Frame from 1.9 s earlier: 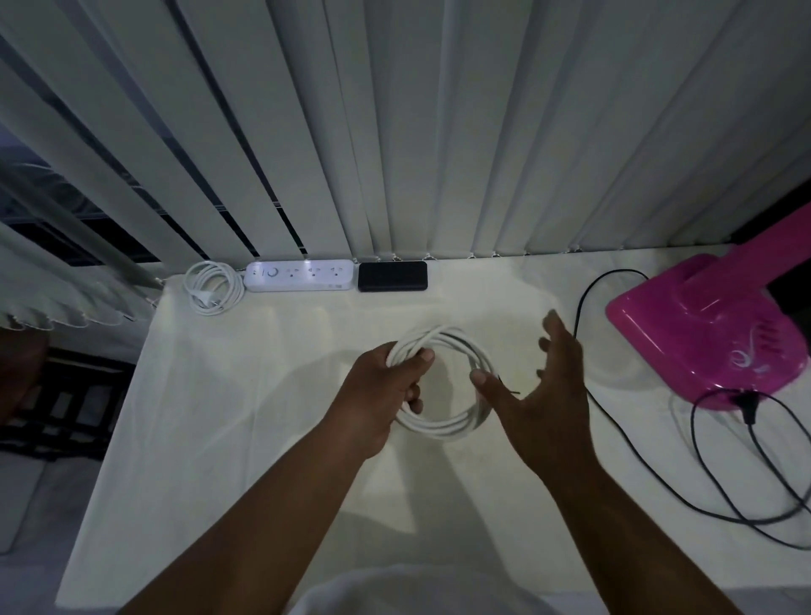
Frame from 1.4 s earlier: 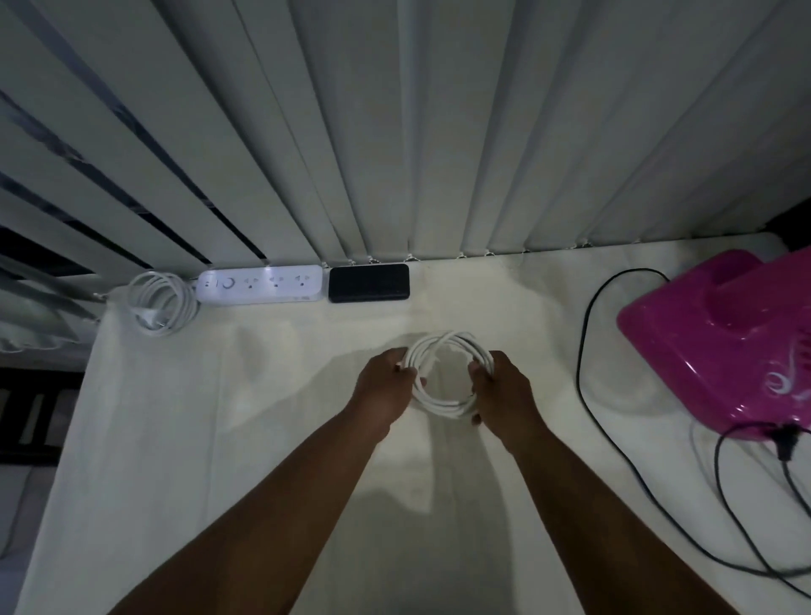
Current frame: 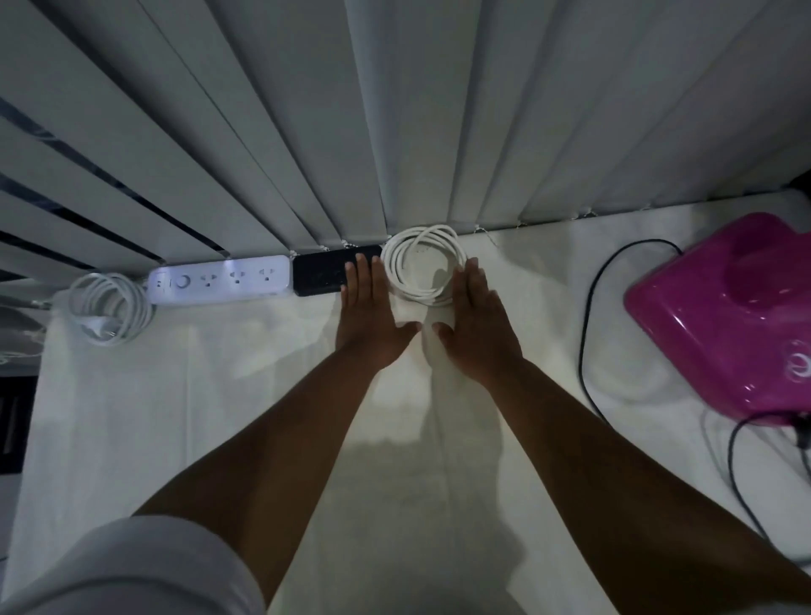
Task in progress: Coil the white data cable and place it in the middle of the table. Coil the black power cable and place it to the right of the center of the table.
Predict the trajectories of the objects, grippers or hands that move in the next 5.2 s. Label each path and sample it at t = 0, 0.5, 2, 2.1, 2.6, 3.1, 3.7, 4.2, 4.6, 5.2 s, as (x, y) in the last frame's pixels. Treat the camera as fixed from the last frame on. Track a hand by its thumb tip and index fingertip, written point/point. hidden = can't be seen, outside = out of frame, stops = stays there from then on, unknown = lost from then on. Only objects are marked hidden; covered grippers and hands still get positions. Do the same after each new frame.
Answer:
black fan power cable: (732, 495) (732, 495) (604, 537) (613, 539) (663, 496) (649, 593) (586, 517) (553, 537) (531, 547) (433, 474)
left hand: (418, 323)/(368, 261) (533, 464)/(533, 400) (556, 607)/(555, 582) outside/(559, 594) (561, 571)/(540, 529) (683, 517)/(728, 551) (592, 493)/(604, 535) (567, 546)/(623, 584) (488, 558)/(559, 593) (322, 551)/(367, 613)
right hand: (439, 324)/(466, 268) (650, 490)/(686, 457) outside outside outside outside (753, 570)/(729, 577) outside outside outside

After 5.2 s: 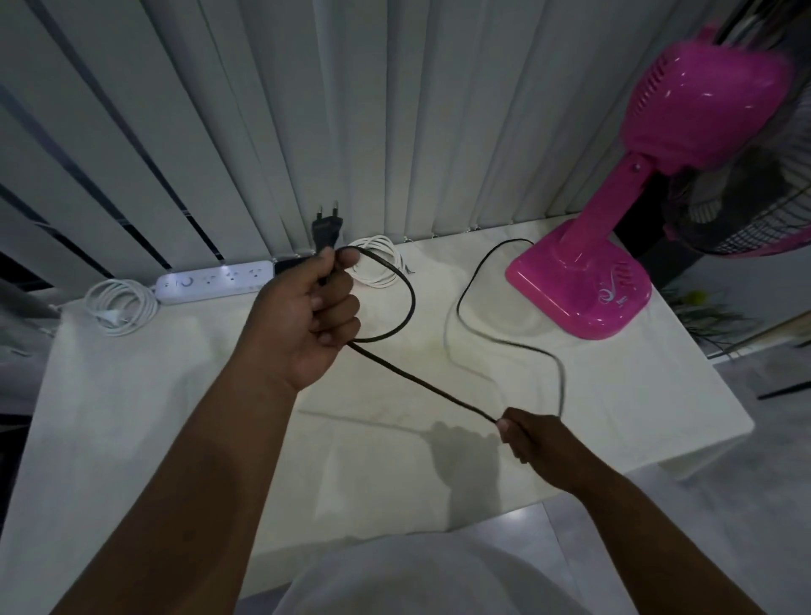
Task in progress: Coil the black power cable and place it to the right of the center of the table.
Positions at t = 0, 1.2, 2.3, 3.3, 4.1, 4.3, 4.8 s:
black fan power cable: (387, 336) (447, 335) (444, 301) (451, 303) (451, 281) (432, 261) (427, 262)
left hand: (339, 259)/(359, 267) (435, 308)/(452, 325) (432, 269)/(448, 273) (439, 278)/(451, 282) (431, 254)/(440, 272) (412, 230)/(424, 246) (420, 225)/(427, 232)
right hand: (501, 414)/(511, 438) (450, 364)/(467, 370) (501, 271)/(497, 293) (485, 278)/(491, 288) (472, 305)/(471, 312) (478, 307)/(472, 313) (476, 262)/(480, 264)

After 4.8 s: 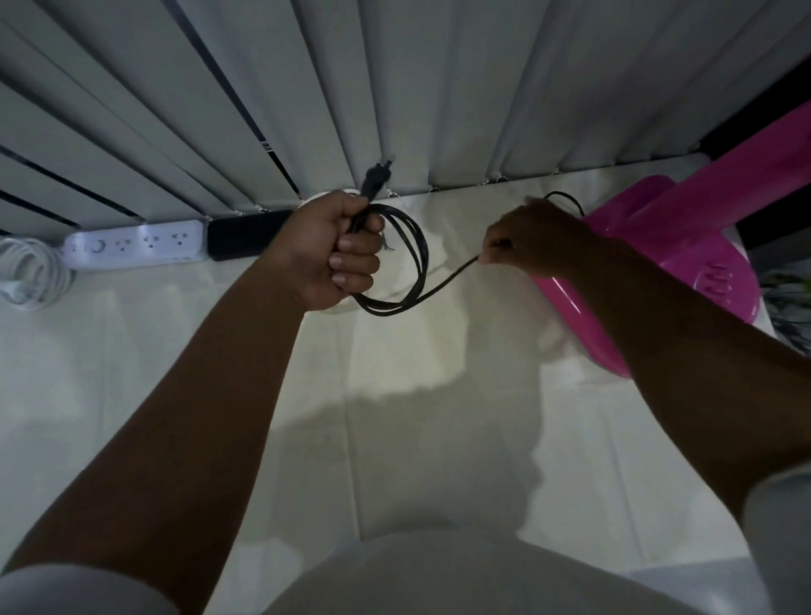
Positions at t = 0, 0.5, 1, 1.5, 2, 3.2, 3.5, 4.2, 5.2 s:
black fan power cable: (390, 259) (443, 249) (469, 222) (474, 205) (465, 202) (459, 196) (462, 198) (460, 200) (455, 201)
left hand: (370, 210)/(375, 228) (439, 212)/(447, 218) (462, 203)/(475, 195) (454, 160)/(463, 170) (430, 196)/(439, 185) (454, 195)/(450, 191) (455, 202)/(464, 198) (440, 226)/(446, 223) (433, 228)/(438, 229)
right hand: (478, 251)/(486, 251) (455, 208)/(458, 206) (481, 225)/(487, 193) (480, 211)/(488, 185) (492, 186)/(484, 180) (461, 228)/(464, 211) (460, 206)/(458, 212) (465, 207)/(472, 192) (460, 225)/(471, 194)

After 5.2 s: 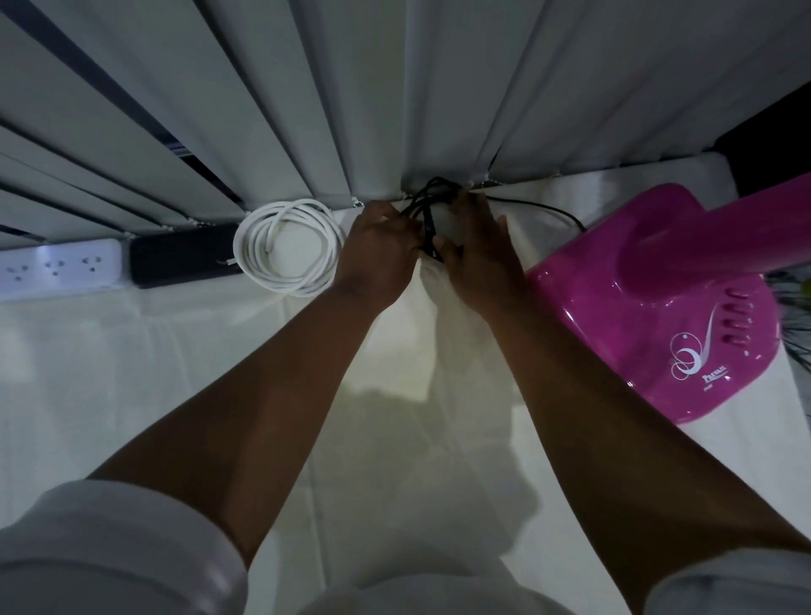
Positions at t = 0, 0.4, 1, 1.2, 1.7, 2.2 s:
left hand: (408, 247)/(414, 248) (419, 239)/(424, 204) (432, 268)/(418, 222) (432, 271)/(419, 209) (437, 292)/(424, 222) (429, 306)/(421, 232)
right hand: (440, 243)/(453, 204) (441, 256)/(451, 210) (441, 261)/(470, 214) (439, 263)/(472, 211) (441, 288)/(476, 234) (441, 303)/(467, 245)

